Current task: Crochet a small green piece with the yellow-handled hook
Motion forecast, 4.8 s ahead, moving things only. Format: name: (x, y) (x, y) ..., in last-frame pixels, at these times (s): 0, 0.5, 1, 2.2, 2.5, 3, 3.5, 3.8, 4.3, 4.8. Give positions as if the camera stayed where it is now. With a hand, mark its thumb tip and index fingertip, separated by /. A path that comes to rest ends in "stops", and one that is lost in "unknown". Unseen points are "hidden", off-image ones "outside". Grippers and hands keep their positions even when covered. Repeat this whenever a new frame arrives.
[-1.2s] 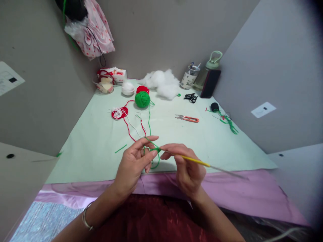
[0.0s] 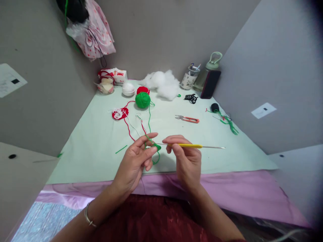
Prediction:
yellow-handled crochet hook: (188, 146) (184, 145) (188, 143) (189, 142) (198, 158) (195, 153) (177, 168) (183, 148) (188, 142) (178, 175)
small green crochet piece: (157, 147) (159, 152) (156, 155) (159, 153) (158, 152) (155, 149) (157, 152) (159, 151) (157, 152) (157, 150)
left hand: (160, 146)/(157, 134) (163, 149)/(161, 136) (159, 152)/(161, 142) (161, 150)/(161, 141) (159, 151)/(159, 140) (158, 148)/(159, 137) (159, 147)/(159, 138) (163, 150)/(161, 139) (160, 149)/(160, 140) (159, 152)/(155, 136)
right hand: (172, 142)/(165, 143) (170, 145)/(163, 145) (178, 142)/(172, 147) (181, 142)/(172, 148) (178, 154)/(169, 152) (176, 148)/(167, 147) (165, 153)/(157, 149) (169, 145)/(162, 147) (178, 143)/(169, 146) (163, 158)/(154, 154)

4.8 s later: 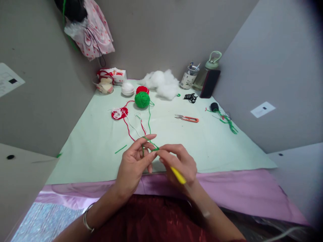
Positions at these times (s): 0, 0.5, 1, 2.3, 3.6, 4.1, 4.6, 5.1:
yellow-handled crochet hook: (177, 174) (187, 149) (190, 144) (191, 146) (174, 168) (182, 145) (185, 142) (188, 167)
right hand: (163, 158)/(153, 154) (170, 145)/(162, 146) (175, 143)/(168, 146) (176, 145)/(166, 147) (159, 154)/(152, 150) (168, 144)/(162, 144) (176, 141)/(167, 145) (164, 157)/(155, 152)

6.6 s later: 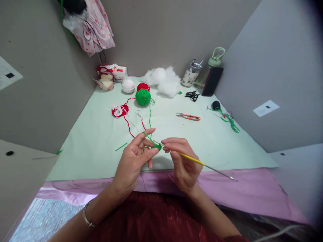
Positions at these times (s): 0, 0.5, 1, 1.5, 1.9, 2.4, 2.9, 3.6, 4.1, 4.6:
yellow-handled crochet hook: (192, 159) (189, 141) (170, 176) (189, 154) (184, 137) (172, 170) (178, 163) (179, 149) (186, 140) (180, 143)
small green crochet piece: (158, 147) (157, 147) (158, 146) (159, 146) (158, 153) (154, 147) (157, 149) (157, 149) (149, 149) (154, 149)
left hand: (161, 147)/(155, 129) (160, 147)/(154, 128) (160, 144)/(157, 130) (164, 147)/(160, 131) (164, 152)/(166, 137) (158, 143)/(155, 131) (160, 144)/(160, 134) (161, 145)/(158, 130) (154, 147)/(155, 134) (157, 148)/(155, 136)
right hand: (172, 151)/(164, 147) (179, 141)/(169, 144) (161, 157)/(153, 152) (169, 149)/(161, 147) (180, 134)/(173, 141) (159, 152)/(152, 149) (163, 150)/(157, 145) (162, 146)/(158, 143) (176, 137)/(169, 142) (167, 141)/(160, 142)

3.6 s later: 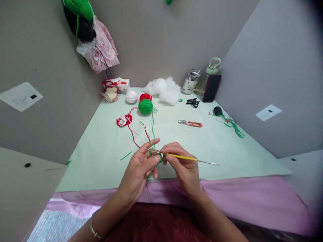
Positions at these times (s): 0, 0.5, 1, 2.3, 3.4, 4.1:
yellow-handled crochet hook: (182, 157) (187, 149) (182, 152) (193, 156) (192, 156) (175, 161)
small green crochet piece: (160, 158) (152, 158) (157, 158) (154, 158) (156, 163) (155, 162)
left hand: (164, 154)/(160, 139) (157, 157)/(158, 144) (160, 157)/(158, 145) (158, 153)/(157, 145) (161, 158)/(160, 146) (158, 154)/(154, 153)
right hand: (165, 155)/(161, 152) (177, 146)/(171, 151) (169, 150)/(163, 151) (175, 152)/(167, 155) (175, 154)/(167, 160) (159, 156)/(152, 152)

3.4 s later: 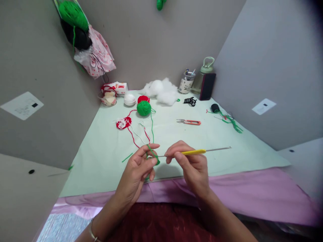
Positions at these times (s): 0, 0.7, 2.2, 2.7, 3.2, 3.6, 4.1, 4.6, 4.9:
yellow-handled crochet hook: (191, 153) (174, 158) (161, 148) (177, 155) (179, 158) (186, 150) (182, 153) (180, 172) (184, 148)
small green crochet piece: (156, 161) (155, 161) (145, 155) (156, 161) (156, 156) (151, 155) (155, 157) (157, 160) (152, 157)
left hand: (161, 157)/(160, 146) (158, 153)/(154, 152) (145, 149)/(139, 147) (160, 154)/(153, 154) (160, 154)/(150, 136) (153, 153)/(153, 139) (158, 153)/(154, 141) (158, 154)/(156, 142) (154, 153)/(154, 140)
right hand: (174, 152)/(167, 158) (159, 155)/(152, 152) unknown

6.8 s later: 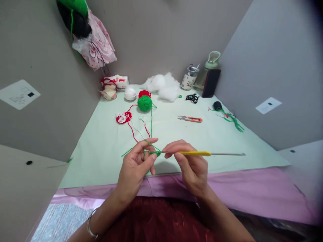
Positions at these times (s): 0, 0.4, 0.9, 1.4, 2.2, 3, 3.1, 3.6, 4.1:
yellow-handled crochet hook: (194, 153) (195, 162) (190, 165) (191, 157) (192, 148) (191, 144) (194, 147) (197, 159) (192, 161)
small green crochet piece: (157, 154) (154, 151) (153, 150) (150, 150) (155, 151) (157, 154) (157, 154) (153, 152) (153, 149)
left hand: (158, 152)/(157, 141) (156, 151)/(153, 138) (155, 152)/(152, 138) (154, 150)/(154, 137) (158, 150)/(156, 139) (159, 153)/(156, 137) (159, 153)/(156, 137) (156, 155)/(152, 140) (156, 151)/(150, 137)
right hand: (175, 153)/(166, 153) (170, 158)/(160, 159) (167, 158)/(157, 157) (171, 154)/(163, 151) (177, 147)/(169, 147) (179, 146)/(170, 149) (179, 148)/(170, 150) (174, 156)/(163, 157) (168, 156)/(158, 156)

